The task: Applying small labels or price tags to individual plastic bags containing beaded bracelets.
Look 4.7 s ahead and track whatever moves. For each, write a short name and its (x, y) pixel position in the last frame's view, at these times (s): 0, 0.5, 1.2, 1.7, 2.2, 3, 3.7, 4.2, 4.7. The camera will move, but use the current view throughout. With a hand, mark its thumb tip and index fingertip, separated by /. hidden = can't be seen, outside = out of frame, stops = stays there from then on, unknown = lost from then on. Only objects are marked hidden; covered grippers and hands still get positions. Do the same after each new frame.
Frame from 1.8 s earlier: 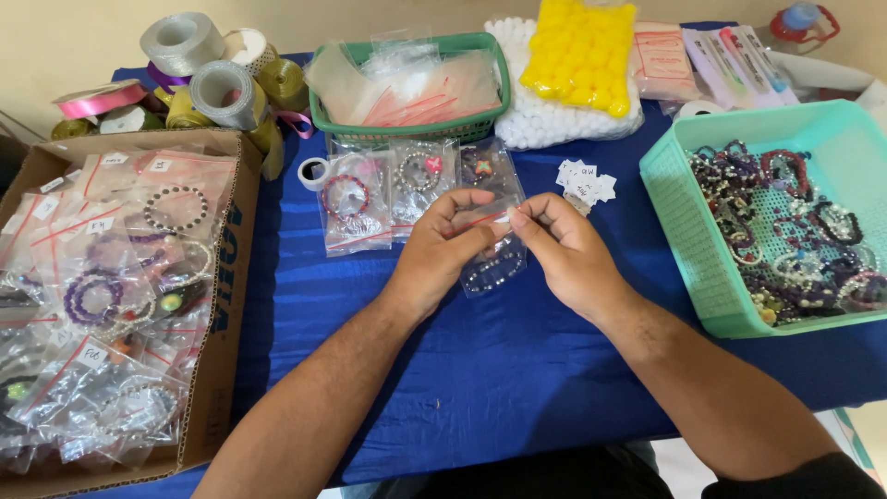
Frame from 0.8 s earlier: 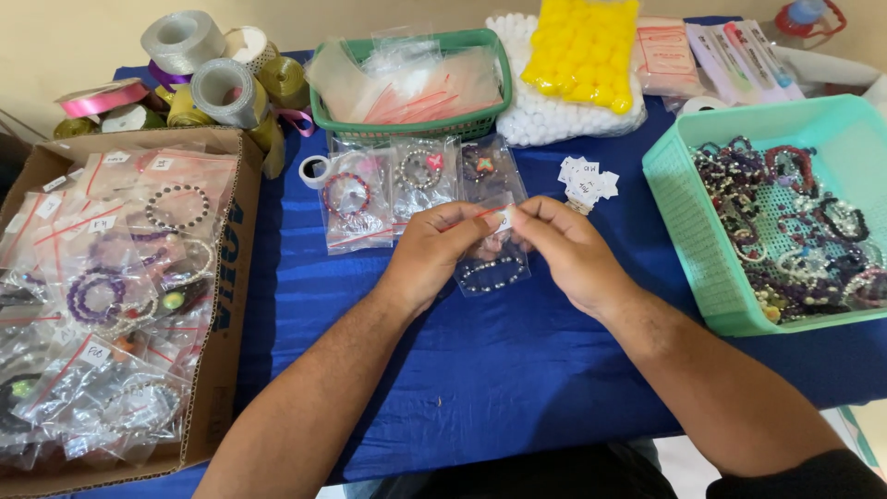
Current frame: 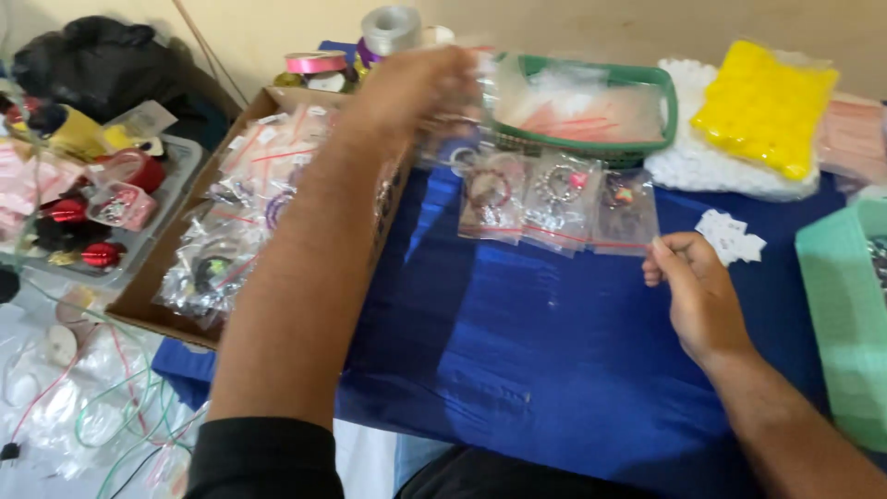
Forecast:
bag with black and clear bead bracelet: (455, 104) (292, 122) (306, 134) stops
small white price label: hidden hidden hidden hidden hidden hidden hidden (699, 218) (662, 229)
left hand: (464, 57)/(474, 70) (322, 141)/(236, 86) (618, 171)/(595, 148) (625, 260)/(625, 231) (626, 263)/(625, 239) (626, 263)/(624, 241) (627, 264)/(625, 242) (650, 265)/(648, 235) (652, 239)/(648, 230)
right hand: (663, 248)/(653, 251) (654, 253)/(653, 253) (745, 220)/(761, 207) (712, 235)/(734, 228) (712, 239)/(730, 224) (726, 238)/(726, 223) (745, 232)/(737, 226) (716, 218)/(703, 220) (696, 224)/(665, 231)

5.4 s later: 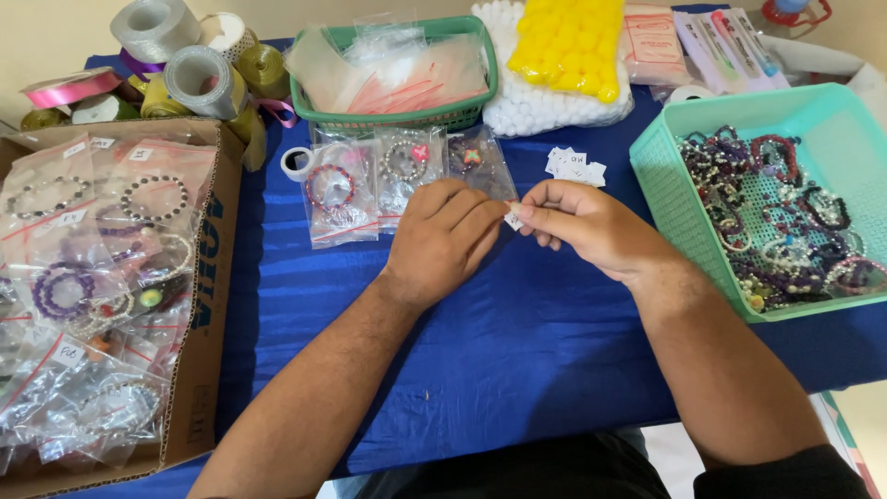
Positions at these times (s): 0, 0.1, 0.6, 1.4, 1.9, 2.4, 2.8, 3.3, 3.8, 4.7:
bag with purple charm bracelet: (478, 165) (478, 165) (478, 165) (478, 165) (478, 170) (483, 181) (491, 199) (487, 223) stops
small white price label: (513, 218) (512, 221) (515, 219) (529, 170) (582, 140) (582, 156) (549, 175) (505, 201) stops
left hand: (498, 228)/(506, 206) (497, 231)/(506, 209) (499, 231)/(509, 210) (495, 226)/(501, 205) (484, 219)/(479, 181) (487, 224)/(483, 214) (459, 174)/(478, 187) (480, 190)/(492, 194) (483, 194)/(498, 198) (499, 218)/(505, 203)
right hand: (527, 213)/(521, 222) (524, 213)/(520, 220) (529, 212)/(528, 218) (534, 193)/(542, 170) (572, 162)/(598, 140) (569, 170)/(593, 152) (563, 157)/(569, 160) (522, 197)/(518, 196) (516, 197)/(521, 196) (511, 202)/(530, 167)

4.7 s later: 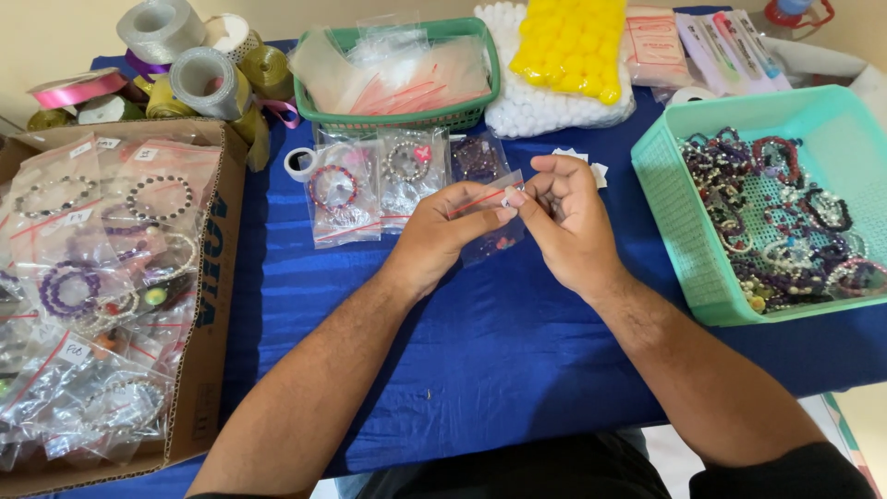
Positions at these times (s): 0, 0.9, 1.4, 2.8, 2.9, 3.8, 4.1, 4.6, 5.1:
bag with purple charm bracelet: (491, 225) (493, 221) (494, 224) (198, 208) (171, 206) stops
bag with dark purple bead bracelet: (477, 157) (477, 157) (477, 157) (477, 157) (477, 157) (505, 197) (506, 198) (505, 205) (497, 236)
small white price label: (509, 201) (509, 200) (507, 203) (172, 172) (143, 169) stops
small white price label: hidden hidden hidden hidden hidden hidden hidden (557, 166) (544, 177)
left hand: (503, 216)/(509, 201) (495, 210)/(499, 198) (496, 210)/(502, 201) (251, 127)/(164, 70) (379, 148)/(328, 97) (504, 256)/(512, 237) (507, 256)/(519, 237) (496, 214)/(492, 200) (495, 210)/(481, 168)
right hand: (515, 200)/(535, 165) (531, 189)/(520, 205) (513, 205)/(514, 207) (604, 169)/(610, 161) (598, 177)/(600, 167) (575, 179)/(586, 168) (583, 178)/(592, 165) (554, 176)/(567, 165) (547, 185)/(545, 166)

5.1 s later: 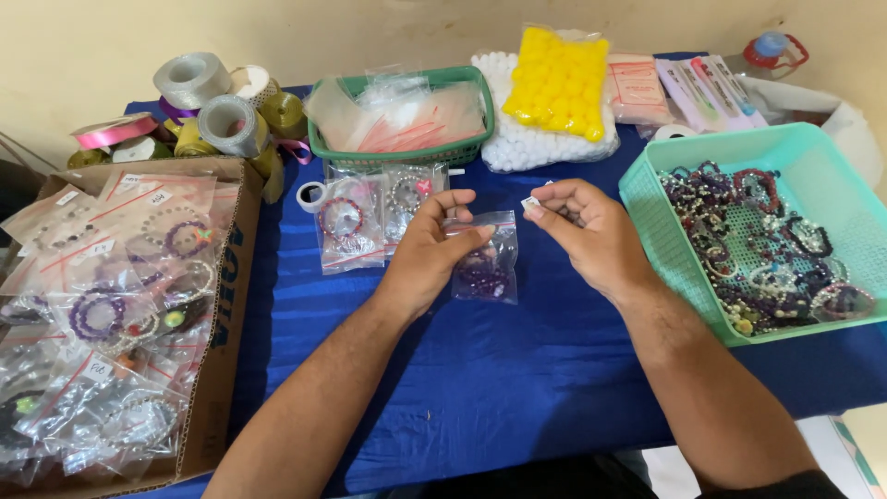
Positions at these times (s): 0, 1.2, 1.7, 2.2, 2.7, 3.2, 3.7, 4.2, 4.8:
small white price label: (531, 205) (504, 229) (502, 227) (506, 227) (505, 234) (490, 221) (487, 227) (500, 236) (501, 247)
left hand: (485, 235)/(472, 196) (478, 221)/(477, 216) (476, 218)/(477, 213) (495, 246)/(496, 220) (492, 248)/(497, 237) (482, 232)/(489, 231) (476, 227)/(483, 224) (478, 230)/(490, 229) (494, 248)/(487, 247)
right hand: (534, 213)/(532, 195) (510, 231)/(512, 228) (508, 229)/(519, 220) (509, 224)/(508, 224) (510, 227)/(508, 232) (514, 229)/(505, 232) (504, 243)/(499, 244) (511, 246)/(505, 246) (510, 260)/(506, 254)

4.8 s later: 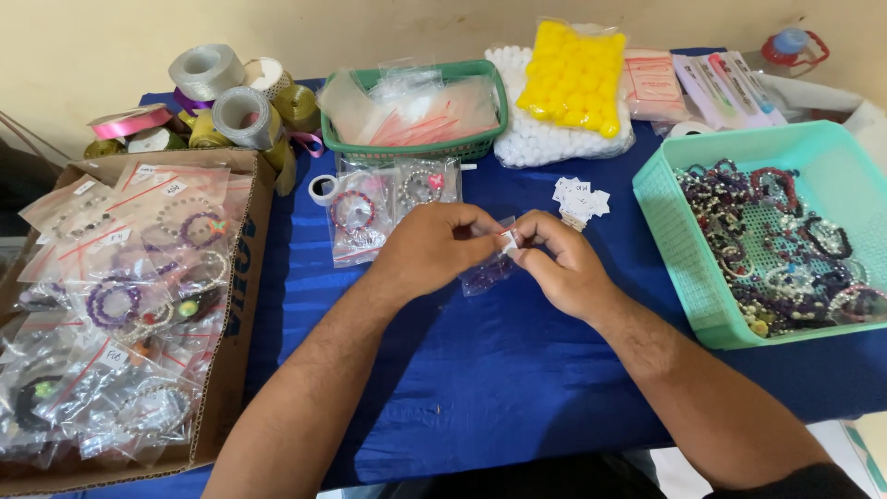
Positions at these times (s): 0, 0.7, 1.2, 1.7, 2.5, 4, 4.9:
bag with dark purple bead bracelet: (489, 259) (498, 258) (496, 261) (493, 263) (503, 275) (183, 187) (183, 187)
left hand: (502, 242)/(495, 241) (495, 232)/(497, 230) (492, 224)/(501, 233) (501, 229)/(500, 238) (508, 248)/(504, 247) (88, 95)/(62, 94) (466, 236)/(462, 220)
right hand: (518, 255)/(514, 249) (514, 240)/(513, 244) (515, 243)/(513, 246) (512, 244)/(507, 244) (507, 261)/(509, 264) (510, 265)/(504, 260) (576, 205)/(589, 189)

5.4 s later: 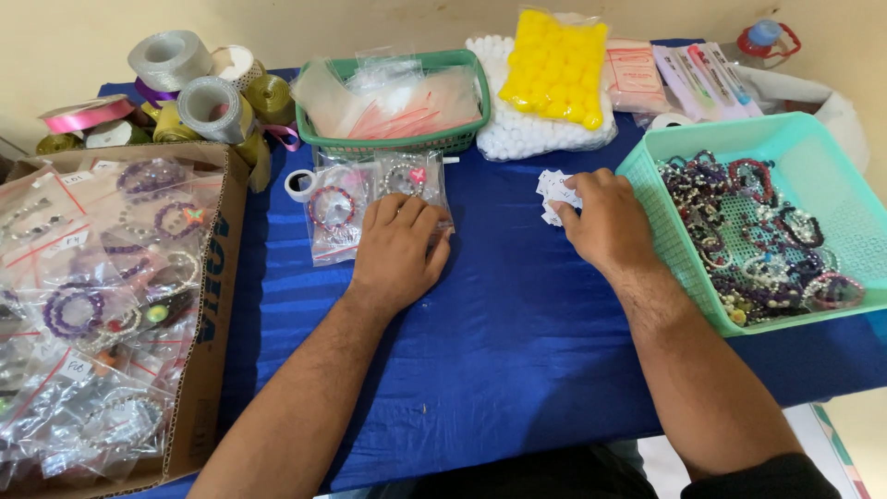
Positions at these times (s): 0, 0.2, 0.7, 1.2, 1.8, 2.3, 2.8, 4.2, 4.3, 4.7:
small white price label: hidden hidden hidden hidden hidden hidden (563, 202) (487, 238) stops
left hand: (445, 237)/(442, 218) (445, 237)/(442, 218) (445, 238)/(440, 218) (444, 238)/(440, 217) (443, 239)/(440, 218) (443, 240)/(439, 219) (442, 240)/(438, 219) (475, 241)/(483, 247) stops
right hand: (555, 205)/(570, 186) (555, 205)/(573, 186) (553, 207)/(575, 193) (552, 207)/(577, 191) (556, 203)/(576, 191) (554, 204)/(570, 197) (551, 201)/(568, 201) (499, 237)/(499, 228) (498, 238)/(491, 229) (496, 241)/(487, 239)

